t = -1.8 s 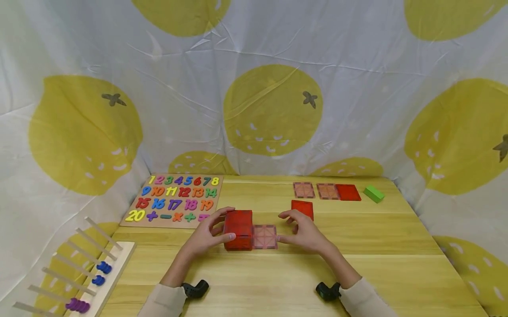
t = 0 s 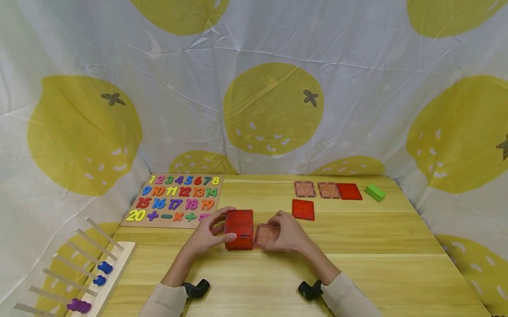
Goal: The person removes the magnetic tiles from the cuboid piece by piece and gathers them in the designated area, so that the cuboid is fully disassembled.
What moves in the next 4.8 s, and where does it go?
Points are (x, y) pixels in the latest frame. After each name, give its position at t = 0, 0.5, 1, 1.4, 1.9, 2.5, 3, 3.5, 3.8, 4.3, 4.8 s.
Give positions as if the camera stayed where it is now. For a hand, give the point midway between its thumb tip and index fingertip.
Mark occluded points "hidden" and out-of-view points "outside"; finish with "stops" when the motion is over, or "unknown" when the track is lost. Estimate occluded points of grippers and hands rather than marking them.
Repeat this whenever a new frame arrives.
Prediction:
translucent pink square magnetic tile: (267, 236) (278, 227) (304, 216) (326, 209) (331, 209) stops
right hand: (260, 238) (270, 229) (295, 218) (318, 210) (323, 211) (326, 213) (325, 212) (317, 212) (309, 212) (285, 213) (261, 220)

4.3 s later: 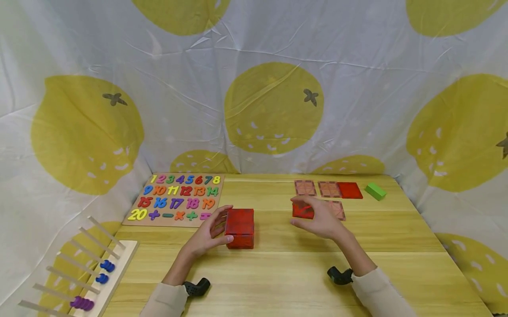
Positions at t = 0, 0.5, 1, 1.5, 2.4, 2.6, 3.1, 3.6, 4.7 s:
red square magnetic tile: (240, 221) (240, 221) (240, 221) (240, 221) (241, 221) (240, 220) (251, 213) (273, 210) (333, 209)
right hand: (286, 211) (262, 219) (247, 221) (243, 221) (244, 218) (244, 217) (255, 210) (278, 207) (339, 207)

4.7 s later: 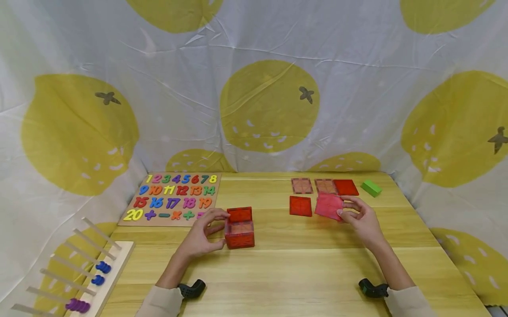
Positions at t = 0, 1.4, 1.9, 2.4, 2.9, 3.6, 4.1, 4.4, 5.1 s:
red square magnetic tile: (329, 207) (356, 207) (356, 211) stops
right hand: (335, 205) (362, 206) (364, 212) (356, 201) (322, 203) (281, 214) (255, 229) (246, 233) (240, 236)

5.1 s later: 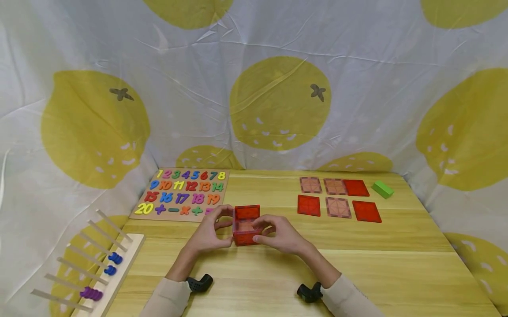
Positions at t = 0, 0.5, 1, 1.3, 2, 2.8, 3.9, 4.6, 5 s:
red square magnetic tile: (247, 239) (248, 239) (248, 239) (252, 239) (283, 230) (312, 231) stops
right hand: (248, 233) (248, 238) (250, 240) (257, 241) (285, 230) (311, 222) (313, 227) (307, 216) (296, 211)

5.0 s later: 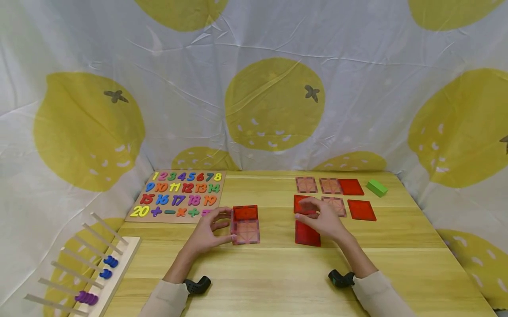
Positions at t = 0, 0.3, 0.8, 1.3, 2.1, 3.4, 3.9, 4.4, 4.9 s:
red square magnetic tile: (245, 212) (245, 212) (245, 212) (246, 213) (246, 213) (259, 207) (286, 209) (314, 215) (338, 223)
right hand: (292, 211) (278, 211) (253, 213) (244, 213) (241, 211) (254, 203) (282, 204) (312, 207) (335, 214)

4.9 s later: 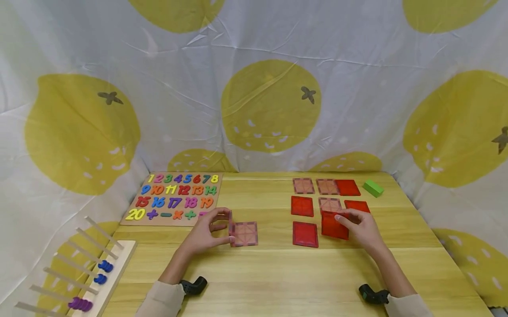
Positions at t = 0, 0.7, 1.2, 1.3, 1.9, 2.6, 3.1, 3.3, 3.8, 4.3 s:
red square magnetic tile: (335, 225) (338, 234) stops
right hand: (332, 215) (335, 225) (331, 233) (332, 233) (329, 218) (298, 209) (271, 217) (260, 222) (246, 230) (240, 231)

